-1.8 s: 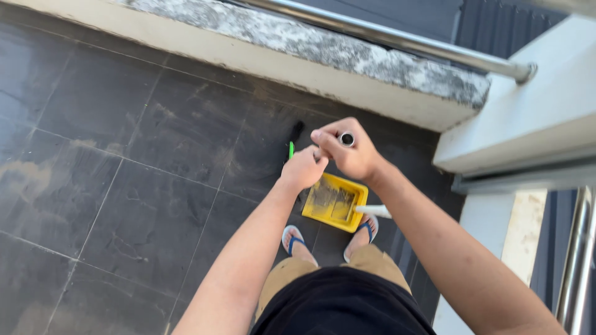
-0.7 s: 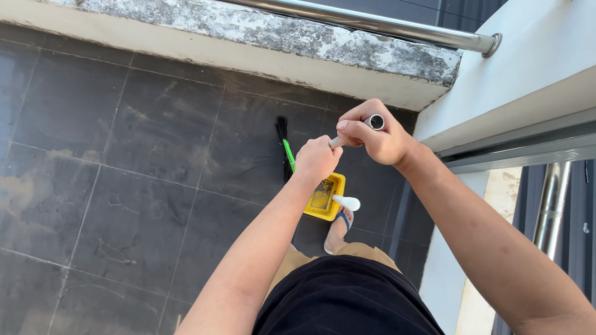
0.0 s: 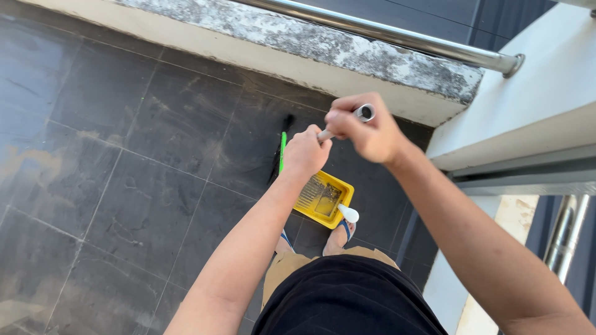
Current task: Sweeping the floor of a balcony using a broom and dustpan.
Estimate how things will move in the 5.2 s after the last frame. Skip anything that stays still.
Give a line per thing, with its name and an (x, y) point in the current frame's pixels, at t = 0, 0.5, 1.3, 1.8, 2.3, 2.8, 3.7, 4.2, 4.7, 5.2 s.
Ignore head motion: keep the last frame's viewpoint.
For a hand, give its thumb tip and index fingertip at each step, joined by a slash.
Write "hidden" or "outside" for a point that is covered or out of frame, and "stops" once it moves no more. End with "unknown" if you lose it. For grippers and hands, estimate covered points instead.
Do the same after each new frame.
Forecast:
green broom with black bristles and metal handle: (282, 153) (296, 121) (284, 122) (232, 114) (211, 115) (213, 107) (234, 127) (257, 142) (251, 144) (228, 122)
left hand: (328, 139)/(319, 140) (309, 140)/(308, 139) (302, 146)/(304, 141) (274, 137)/(274, 136) (262, 136)/(263, 137) (261, 132)/(261, 133) (285, 157)/(284, 157) (305, 176)/(305, 174) (301, 176)/(301, 174) (279, 150)/(279, 148)
right hand: (334, 119)/(336, 133) (293, 138)/(298, 143) (281, 139)/(287, 147) (232, 125)/(236, 137) (212, 122)/(217, 136) (209, 112)/(212, 126) (238, 149)/(238, 157) (259, 176)/(263, 185) (259, 176)/(267, 184) (235, 149)/(237, 153)

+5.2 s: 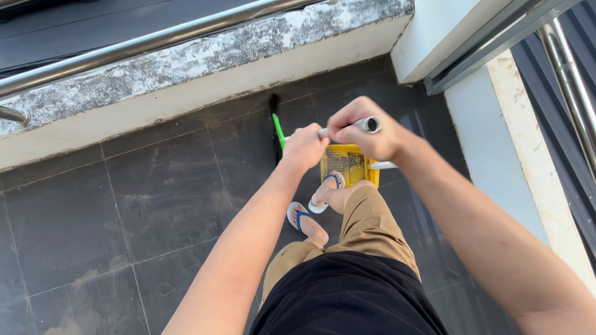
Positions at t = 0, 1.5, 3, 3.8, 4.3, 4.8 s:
green broom with black bristles and metal handle: (281, 138) (309, 111) (389, 88) (325, 119) (392, 104) (470, 83)
yellow dustpan with white handle: (351, 167) (351, 167) (351, 167) (351, 167) (351, 167) (394, 165)
left hand: (327, 137)/(322, 137) (351, 112)/(352, 111) (405, 114)/(401, 110) (359, 118)/(356, 113) (413, 109)/(402, 93) (480, 170)/(434, 156)
right hand: (345, 139)/(344, 144) (353, 96)/(357, 109) (431, 80)/(436, 99) (375, 103)/(372, 114) (435, 97)/(426, 96) (480, 82)/(475, 80)

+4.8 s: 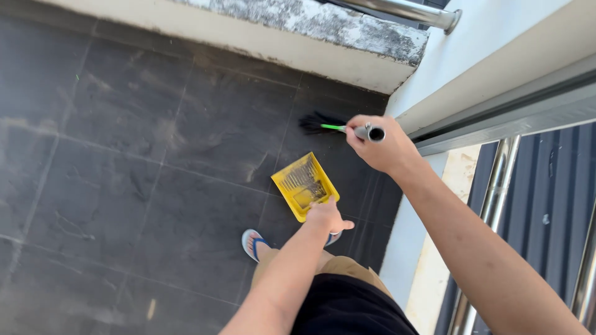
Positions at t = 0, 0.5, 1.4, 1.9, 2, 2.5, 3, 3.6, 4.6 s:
green broom with black bristles and metal handle: (341, 128) (342, 136) (336, 139) (309, 157) (302, 160) (260, 200) (254, 202) (287, 189) (280, 181)
yellow dustpan with white handle: (305, 186) (304, 188) (282, 187) (276, 186) (273, 190) (267, 193) (263, 195) (264, 205) (257, 225)
left hand: (351, 228)/(330, 194) (342, 215)/(325, 203) (275, 216)/(274, 212) (252, 218)/(244, 207) (247, 220)/(239, 208) (245, 226)/(238, 213) (240, 235)/(234, 221) (254, 248)/(244, 236) (241, 264)/(228, 258)
right hand: (347, 132)/(349, 130) (353, 146)/(360, 139) (341, 143)/(348, 153) (313, 160)/(318, 163) (308, 164)/(313, 164) (274, 200)/(282, 197) (274, 185)/(285, 185) (295, 203)/(303, 204) (284, 182)/(294, 179)

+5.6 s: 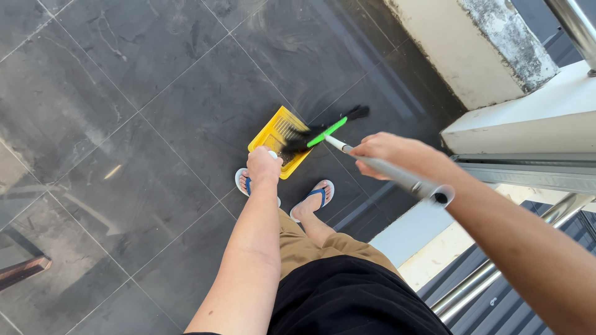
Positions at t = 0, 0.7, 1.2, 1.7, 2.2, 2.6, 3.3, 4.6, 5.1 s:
green broom with black bristles and metal handle: (329, 137) (379, 126) (323, 153) (289, 172) (293, 168) (322, 149) (317, 183) (346, 59) (324, 82)
yellow dustpan with white handle: (281, 140) (286, 156) (277, 159) (269, 160) (270, 166) (270, 169) (271, 174) (270, 128) (276, 127)
left hand: (279, 159)/(267, 149) (267, 175)/(259, 161) (276, 183)/(265, 166) (274, 188)/(268, 172) (259, 194)/(254, 179) (256, 199)/(252, 183) (257, 198)/(253, 181) (275, 156)/(263, 145) (283, 152)/(269, 144)
right hand: (360, 166)/(353, 154) (386, 125)/(391, 132) (324, 179)/(329, 176) (296, 226)/(295, 214) (316, 200)/(312, 190) (338, 172)/(344, 172) (328, 186)/(333, 187) (350, 58)/(360, 66) (316, 123)/(324, 118)

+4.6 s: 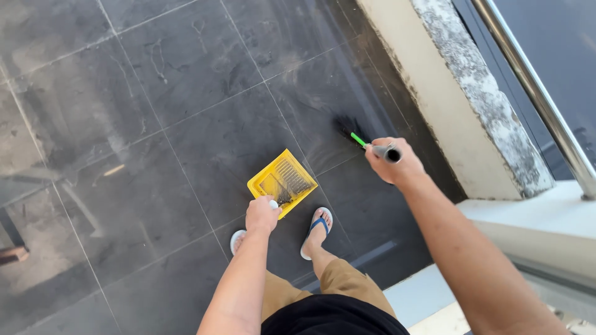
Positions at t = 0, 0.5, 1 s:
green broom with black bristles and metal handle: (364, 145) (341, 159) (311, 182)
right hand: (368, 146)/(376, 153) (326, 193)/(334, 190) (322, 211)/(325, 204)

